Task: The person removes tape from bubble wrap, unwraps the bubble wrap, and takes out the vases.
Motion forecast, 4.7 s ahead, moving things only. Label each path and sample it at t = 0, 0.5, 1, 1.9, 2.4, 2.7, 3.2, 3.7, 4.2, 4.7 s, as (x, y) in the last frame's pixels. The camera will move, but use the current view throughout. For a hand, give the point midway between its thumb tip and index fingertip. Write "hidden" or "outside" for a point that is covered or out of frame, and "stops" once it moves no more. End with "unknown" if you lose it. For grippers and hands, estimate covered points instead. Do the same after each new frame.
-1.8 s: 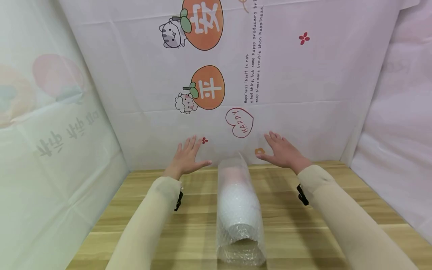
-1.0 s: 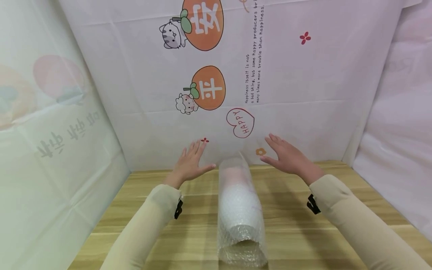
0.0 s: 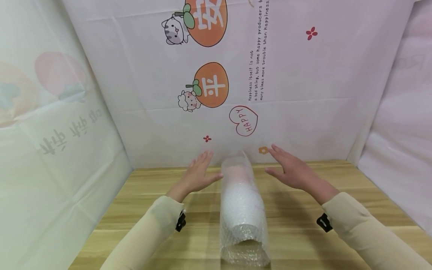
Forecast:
left hand: (221, 163) (223, 172) (225, 179) (231, 184) (233, 186) stops
right hand: (271, 160) (271, 169) (272, 178) (267, 192) (265, 198) (264, 200) (263, 201) stops

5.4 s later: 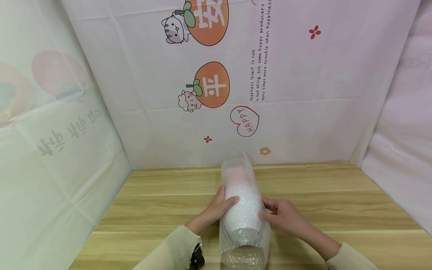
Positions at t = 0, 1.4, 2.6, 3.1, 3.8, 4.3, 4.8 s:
right hand: (263, 205) (265, 205) (266, 191) (263, 188) (259, 189) stops

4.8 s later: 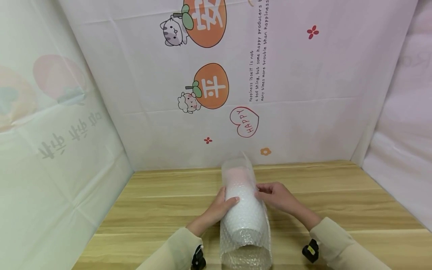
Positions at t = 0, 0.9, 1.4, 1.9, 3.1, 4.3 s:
right hand: (260, 190) (260, 190) (259, 191) (259, 191) (263, 189) (259, 178)

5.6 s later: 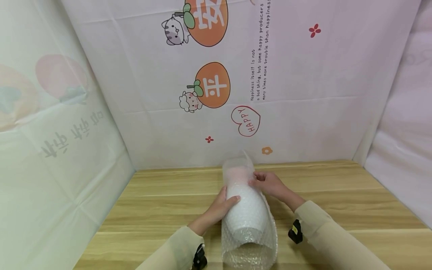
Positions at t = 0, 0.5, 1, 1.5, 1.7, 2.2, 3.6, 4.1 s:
right hand: (256, 177) (257, 177) (258, 177) (258, 176) (259, 176) (259, 176) (256, 164) (254, 164)

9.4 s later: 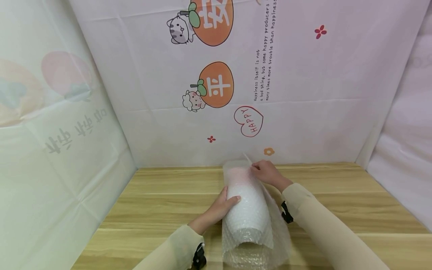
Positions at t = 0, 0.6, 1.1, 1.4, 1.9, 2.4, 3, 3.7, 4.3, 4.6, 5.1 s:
right hand: (259, 170) (256, 169) (261, 172) (266, 170) (270, 173) (276, 177) (279, 180) (280, 185) (276, 191) (277, 198) (277, 200)

